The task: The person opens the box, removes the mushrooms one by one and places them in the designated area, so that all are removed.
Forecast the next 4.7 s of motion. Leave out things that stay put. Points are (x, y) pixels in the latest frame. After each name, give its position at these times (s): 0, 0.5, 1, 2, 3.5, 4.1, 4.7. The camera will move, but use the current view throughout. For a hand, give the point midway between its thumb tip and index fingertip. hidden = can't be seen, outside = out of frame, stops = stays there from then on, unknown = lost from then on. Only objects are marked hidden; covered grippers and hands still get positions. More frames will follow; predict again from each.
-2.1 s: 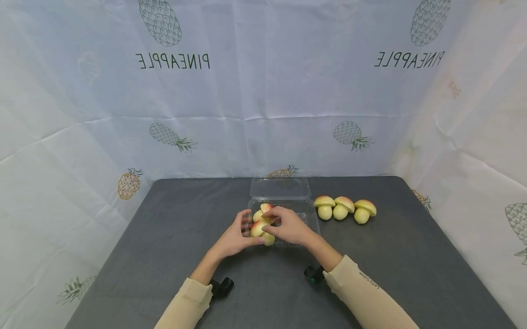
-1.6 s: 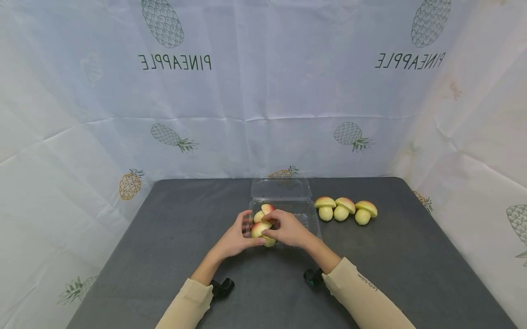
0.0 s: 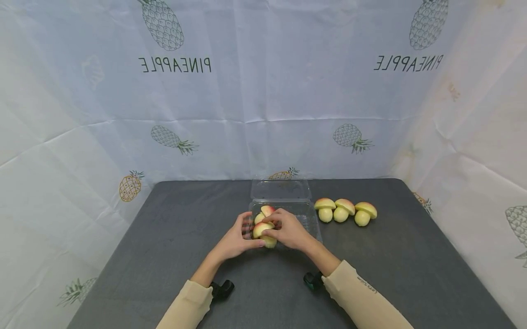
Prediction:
yellow mushroom with red-tinged cap: (264, 233) (264, 232) (264, 232) (272, 224) (303, 214) (320, 210) (330, 215)
right hand: (261, 231) (261, 229) (260, 229) (270, 218) (306, 207) (324, 205) (336, 208)

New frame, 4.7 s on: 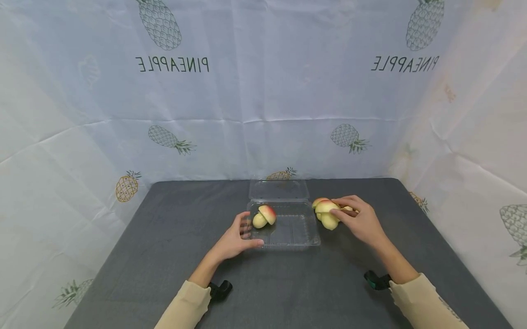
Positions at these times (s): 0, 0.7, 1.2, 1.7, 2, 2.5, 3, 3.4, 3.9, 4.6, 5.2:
yellow mushroom with red-tinged cap: (328, 215) (333, 225) (333, 229) stops
right hand: (334, 208) (337, 219) (336, 222) (337, 224) (338, 222) (336, 215) (319, 210) (305, 208) (295, 208) (282, 209) (273, 209)

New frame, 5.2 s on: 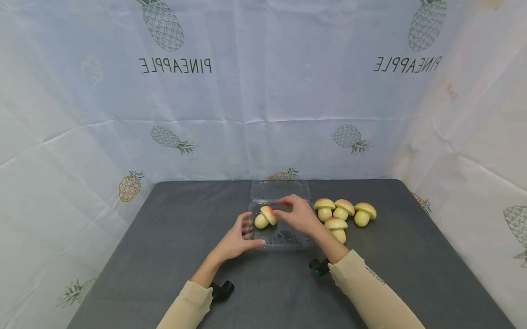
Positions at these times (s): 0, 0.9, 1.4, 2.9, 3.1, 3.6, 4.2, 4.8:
yellow mushroom with red-tinged cap: (266, 217) (265, 216) (265, 217) (270, 216) (273, 217) (279, 218) (291, 216) (309, 211)
right hand: (274, 210) (265, 213) (266, 213) (271, 211) (275, 211) (280, 213) (294, 210) (315, 207)

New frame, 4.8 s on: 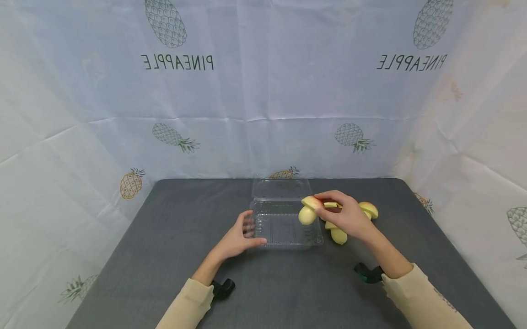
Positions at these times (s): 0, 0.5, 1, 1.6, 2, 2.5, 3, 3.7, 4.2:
yellow mushroom with red-tinged cap: (310, 210) (325, 210) (338, 213) (352, 214) (358, 218) (358, 221) (360, 225) (357, 228) (356, 229)
right hand: (316, 206) (331, 207) (346, 209) (361, 211) (366, 213) (366, 216) (366, 220) (361, 223) (362, 223)

